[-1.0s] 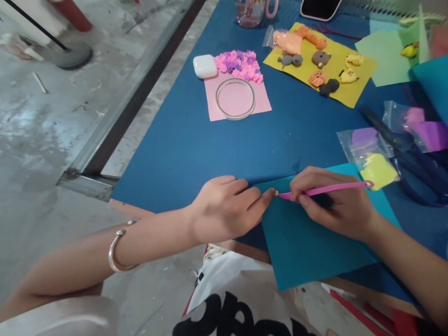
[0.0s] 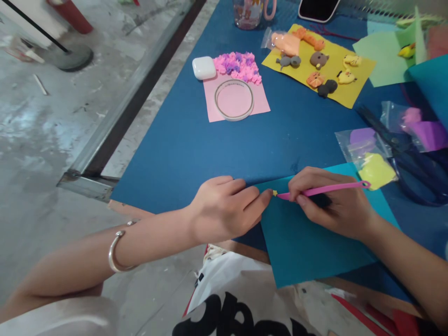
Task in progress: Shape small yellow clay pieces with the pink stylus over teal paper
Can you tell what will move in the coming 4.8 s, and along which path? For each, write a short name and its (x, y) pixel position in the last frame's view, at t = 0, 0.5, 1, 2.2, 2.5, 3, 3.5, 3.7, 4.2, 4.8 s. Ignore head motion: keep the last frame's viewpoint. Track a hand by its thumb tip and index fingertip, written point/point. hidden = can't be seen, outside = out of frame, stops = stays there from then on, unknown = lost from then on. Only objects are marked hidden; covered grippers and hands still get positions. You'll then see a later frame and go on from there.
pink plastic stylus: (324, 189) (324, 187) (320, 186) (302, 169) (303, 169) (305, 167) (307, 167) (307, 168) (308, 171) (313, 166)
left hand: (265, 203)/(268, 194) (264, 201)/(267, 196) (266, 209)/(276, 200) (265, 206)/(266, 203) (263, 206)/(271, 201) (264, 208)/(269, 201) (266, 208)/(268, 202) (265, 207)/(271, 200) (265, 207)/(273, 199) (263, 210)/(275, 201)
right hand: (298, 197)/(295, 203) (297, 194)/(294, 199) (293, 194)/(288, 197) (285, 184)/(284, 192) (286, 183)/(285, 192) (288, 180)/(287, 189) (291, 180)/(289, 189) (290, 182)/(289, 191) (290, 184)/(291, 194) (296, 178)/(294, 191)

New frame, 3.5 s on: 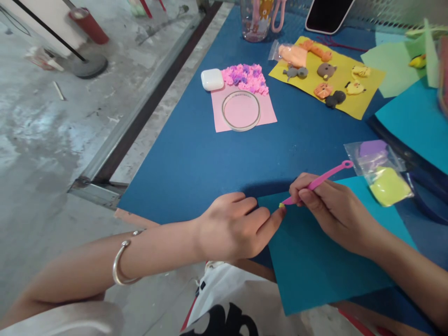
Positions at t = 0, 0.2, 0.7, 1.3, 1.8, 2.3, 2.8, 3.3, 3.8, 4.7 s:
pink plastic stylus: (317, 182) (317, 183) (318, 186) (324, 182) (339, 174) (342, 176) (343, 179) (323, 190) (325, 188) (342, 190)
left hand: (273, 222)/(275, 216) (272, 221)/(279, 214) (272, 221)/(281, 213) (270, 224)/(283, 216) (272, 220)/(285, 209) (273, 220)/(281, 212) (272, 225)/(279, 216) (273, 231)/(280, 218) (266, 227)/(283, 212) (259, 229)/(275, 217)
right hand: (300, 195)/(298, 204) (299, 196)/(298, 206) (299, 199)/(300, 209) (305, 193)/(304, 206) (324, 183)/(311, 198) (329, 181)/(312, 194) (336, 184)/(314, 195) (315, 200)/(295, 210) (313, 196)/(299, 209) (319, 198)/(304, 198)

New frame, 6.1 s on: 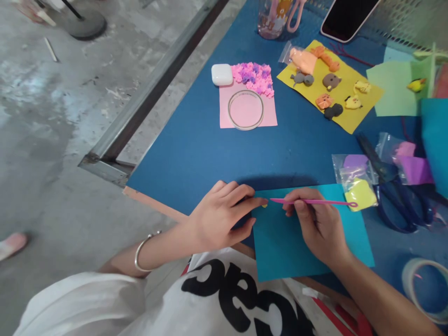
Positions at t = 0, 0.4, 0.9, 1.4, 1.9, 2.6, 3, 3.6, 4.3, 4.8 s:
pink plastic stylus: (314, 202) (311, 202) (315, 201) (342, 226) outside outside stops
clear bag of yellow clay: (360, 194) (360, 194) (360, 194) (360, 194) (360, 194) (360, 194) (353, 193) (352, 230) (366, 282) (377, 316)
left hand: (252, 216)/(266, 202) (253, 217)/(266, 201) (253, 216)/(268, 211) (265, 210)/(265, 207) (281, 223)/(284, 219) (336, 214)/(341, 211) (325, 195)/(326, 193) (330, 200)/(334, 196) (320, 190)/(324, 189) (323, 189)/(325, 188)
right hand: (295, 203)/(285, 205) (293, 204)/(284, 206) (295, 202)/(287, 204) (302, 202)/(289, 203) (313, 199)/(297, 193) (400, 199)/(389, 170) (341, 188)/(342, 172) (325, 194)/(331, 176) (329, 199)/(333, 173) (327, 193)/(330, 172)

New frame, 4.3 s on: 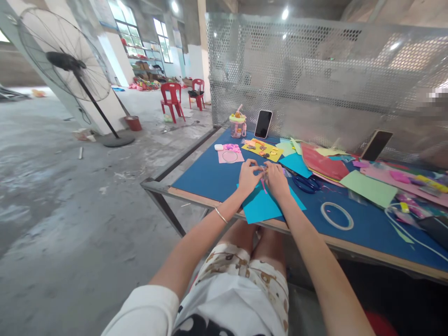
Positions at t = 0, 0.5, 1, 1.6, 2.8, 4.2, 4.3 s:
clear bag of yellow clay: (267, 172) (267, 171) (297, 178) stops
left hand: (264, 173)/(264, 171) (262, 169)/(264, 169) (267, 169)/(267, 165) (278, 184)/(284, 178) (276, 183)/(284, 180) (276, 179)/(277, 173) (276, 179)/(277, 175)
right hand: (267, 174)/(264, 164) (266, 172)/(264, 165) (284, 163)/(282, 155) (301, 163)/(286, 154) (300, 163)/(287, 154) (296, 159)/(275, 150) (296, 159)/(275, 150)

